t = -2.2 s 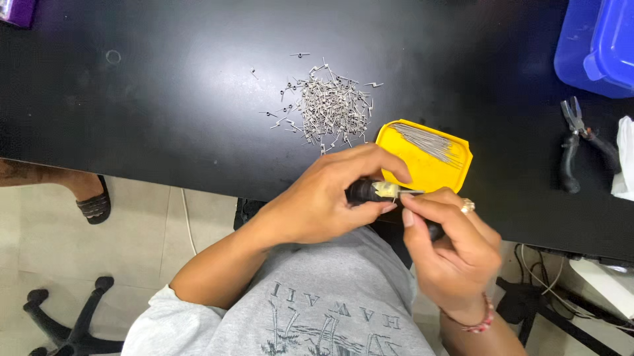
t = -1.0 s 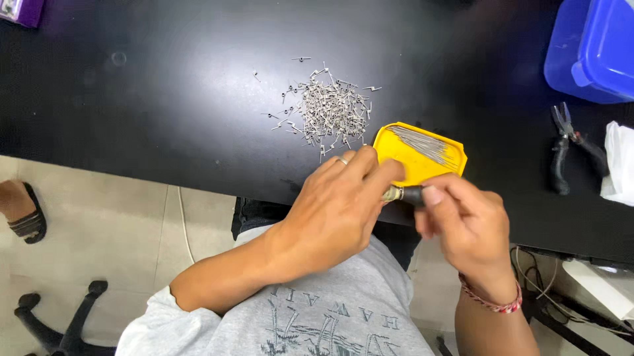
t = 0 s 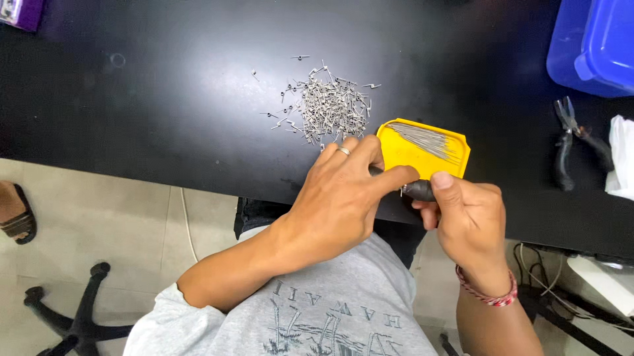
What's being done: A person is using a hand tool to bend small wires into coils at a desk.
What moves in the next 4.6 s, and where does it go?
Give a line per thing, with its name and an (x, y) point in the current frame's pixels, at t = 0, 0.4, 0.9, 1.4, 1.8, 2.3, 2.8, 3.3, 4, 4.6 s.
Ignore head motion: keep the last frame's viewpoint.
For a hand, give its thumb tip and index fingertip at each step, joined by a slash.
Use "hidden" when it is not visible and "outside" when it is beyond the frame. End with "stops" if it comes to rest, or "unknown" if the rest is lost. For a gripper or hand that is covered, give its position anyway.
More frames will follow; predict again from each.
black mandrel tool with yellow tape: (376, 172) (390, 180) (313, 125) (355, 153) (393, 194) (383, 191) (381, 181) (386, 188) (393, 187) (390, 181)
black cylindrical winding tool: (420, 190) (430, 186) (470, 172) (463, 169) (450, 226) (444, 222) (444, 187) (422, 193) (420, 191) (423, 185)
thin metal wire: hidden hidden hidden hidden (417, 211) (406, 199) (397, 187) (403, 193) (402, 186) (403, 182)
left hand: (375, 184)/(412, 177) (383, 187)/(393, 169) (326, 144)/(290, 140) (372, 171)/(375, 143) (393, 201)/(418, 188) (398, 210)/(408, 180) (378, 191)/(400, 176) (380, 196)/(395, 180) (377, 186)/(398, 180) (371, 186)/(393, 167)
right hand: (441, 174)/(418, 210) (424, 194)/(425, 180) (447, 154)/(447, 153) (445, 158)/(447, 163) (429, 208)/(428, 216) (418, 204)/(417, 200) (432, 197)/(442, 178) (418, 206)/(428, 182) (409, 202)/(431, 186) (425, 183)/(427, 182)

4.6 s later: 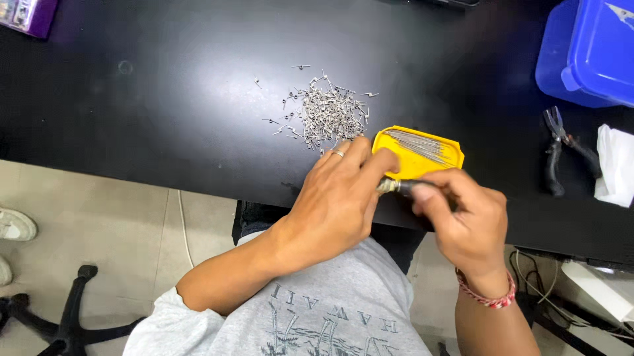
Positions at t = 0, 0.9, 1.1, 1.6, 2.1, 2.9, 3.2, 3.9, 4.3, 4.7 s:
black mandrel tool with yellow tape: (386, 185) (352, 138) (302, 127) (357, 162) (387, 197) (377, 184) (380, 185) (387, 193) (391, 190) (391, 187)
black cylindrical winding tool: (419, 189) (510, 175) (456, 170) (455, 178) (447, 230) (422, 212) (439, 192) (421, 194) (417, 195) (416, 191)
thin metal wire: hidden hidden hidden hidden (410, 213) (393, 191) (394, 190) (402, 194) (396, 204) (399, 188)
left hand: (368, 190)/(389, 171) (376, 150)/(368, 130) (317, 144)/(276, 139) (371, 180)/(380, 155) (386, 201)/(412, 189) (374, 193)/(398, 179) (377, 193)/(397, 181) (376, 202)/(389, 183) (374, 190)/(396, 181) (374, 185)/(395, 181)
right hand: (421, 187)/(422, 186) (478, 168)/(486, 166) (441, 162)/(442, 160) (441, 165)/(444, 172) (419, 214)/(422, 219) (400, 202)/(401, 199) (427, 202)/(435, 185) (420, 200)/(419, 189) (416, 200)/(425, 190) (409, 198)/(426, 190)

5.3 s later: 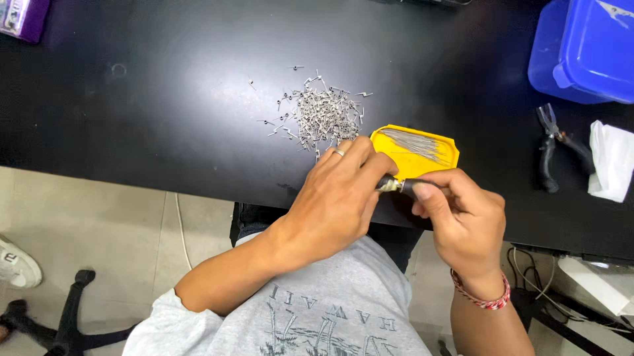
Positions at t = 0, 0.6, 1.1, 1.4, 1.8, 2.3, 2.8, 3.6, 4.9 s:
black mandrel tool with yellow tape: (387, 184) (296, 139) (326, 147) (332, 143) (320, 140) (357, 169) (374, 193) (367, 182) (372, 178)
black cylindrical winding tool: (422, 188) (449, 167) (445, 169) (451, 168) (453, 172) (451, 199) (444, 224) (423, 215) (415, 197)
thin metal wire: (402, 186) (376, 165) (350, 146) (344, 148) hidden hidden hidden hidden hidden
thin metal wire: hidden hidden hidden (419, 153) (421, 154) (417, 192) (399, 213) (392, 194) (398, 194)
left hand: (366, 188)/(389, 173) (311, 153)/(272, 154) (347, 159)/(335, 139) (341, 156)/(334, 135) (336, 152)/(321, 131) (366, 182)/(381, 162) (371, 196)/(397, 196) (381, 192)/(397, 179) (369, 192)/(406, 180)
right hand: (422, 185)/(420, 186) (432, 160)/(433, 156) (432, 154)/(431, 155) (438, 156)/(439, 160) (440, 158)/(441, 163) (426, 194)/(431, 200) (417, 222)/(413, 217) (399, 208)/(397, 195) (434, 179)/(411, 210)

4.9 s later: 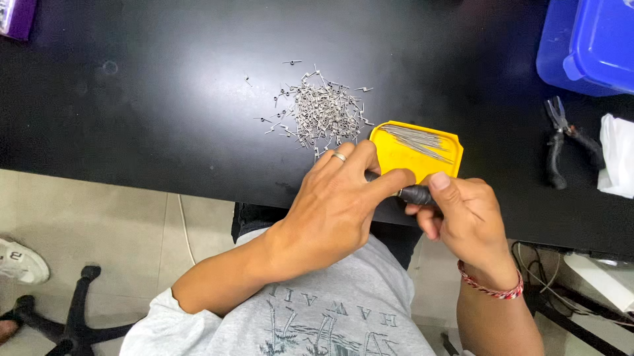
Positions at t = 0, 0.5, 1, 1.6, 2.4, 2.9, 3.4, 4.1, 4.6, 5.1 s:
black mandrel tool with yellow tape: (372, 177) (375, 173) (391, 180) (361, 159) (292, 137) (258, 137) stops
black cylindrical winding tool: (417, 196) (420, 193) (416, 181) (498, 160) (509, 153) stops
thin metal wire: (399, 193) (396, 199) (399, 184) (387, 157) hidden hidden hidden hidden hidden hidden
left hand: (370, 192)/(408, 179) (368, 187)/(405, 178) (371, 181)/(403, 174) (378, 171)/(372, 145) (295, 138)/(305, 126) (275, 128)/(278, 115) (283, 133)/(276, 118) stops
right hand: (437, 177)/(413, 208) (441, 168)/(412, 218) (430, 181)/(422, 178) (494, 166)/(517, 149) (501, 158)/(522, 147) (494, 160)/(516, 151) (500, 156)/(513, 139) (497, 155)/(509, 140) stops

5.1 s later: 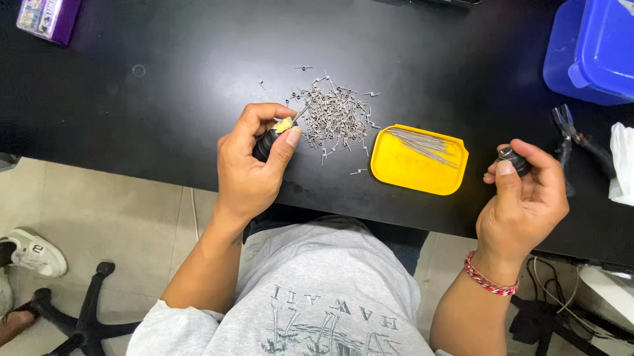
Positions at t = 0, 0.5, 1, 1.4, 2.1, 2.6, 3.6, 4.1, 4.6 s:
black mandrel tool with yellow tape: (271, 137) (271, 138) (272, 134) (290, 132) (359, 154) (362, 151) (377, 156) (399, 185) (391, 182)
black cylindrical winding tool: (513, 161) (513, 161) (513, 161) (517, 167) (452, 169) (467, 173) (472, 181) (465, 221) (457, 219)
thin metal wire: hidden hidden hidden hidden hidden (428, 150) (432, 156) (423, 201) (409, 193)
left hand: (296, 131)/(290, 118) (295, 132)/(289, 117) (295, 135)/(275, 108) (310, 140)/(301, 116) (371, 168)/(377, 139) (378, 165)/(378, 138) (385, 171)/(397, 144) (399, 194)/(424, 179) (401, 201)/(405, 174)
right hand: (505, 161)/(515, 145) (504, 161)/(515, 146) (503, 160)/(513, 145) (507, 174)/(520, 161) (439, 150)/(441, 156) (447, 153)/(448, 159) (450, 165)/(454, 171) (434, 202)/(439, 210) (424, 200)/(426, 196)

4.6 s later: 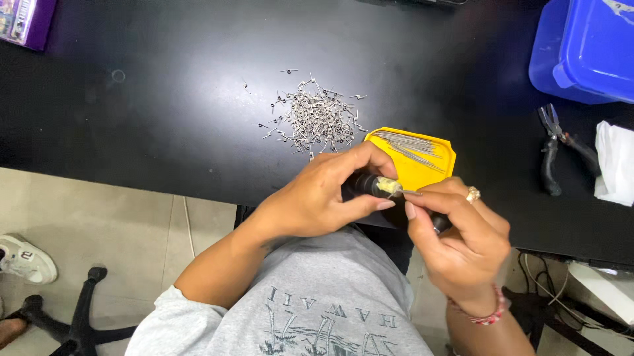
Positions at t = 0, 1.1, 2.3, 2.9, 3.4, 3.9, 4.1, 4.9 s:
black mandrel tool with yellow tape: (374, 185) (371, 187) (381, 184) (374, 175) (384, 179) (283, 125) (297, 123) (379, 186)
black cylindrical winding tool: (440, 222) (426, 192) (414, 185) (419, 192) (437, 183) (458, 180) (458, 187) (456, 220)
thin metal wire: (392, 196) (387, 192) (393, 184) (401, 193) (406, 181) hidden hidden hidden
thin metal wire: hidden hidden hidden hidden hidden hidden (410, 152) (417, 199)
left hand: (385, 204)/(388, 177) (367, 196)/(390, 182) (367, 187)/(386, 175) (375, 187)/(411, 180) (378, 183)/(387, 169) (295, 139)/(260, 137) (308, 132)/(288, 124) (382, 197)/(405, 178)
right hand: (408, 202)/(410, 199) (425, 197)/(424, 191) (408, 197)/(420, 176) (439, 178)/(419, 205) (429, 194)/(438, 172) (439, 168)/(438, 167) (423, 161)/(429, 149) (431, 202)/(437, 207)

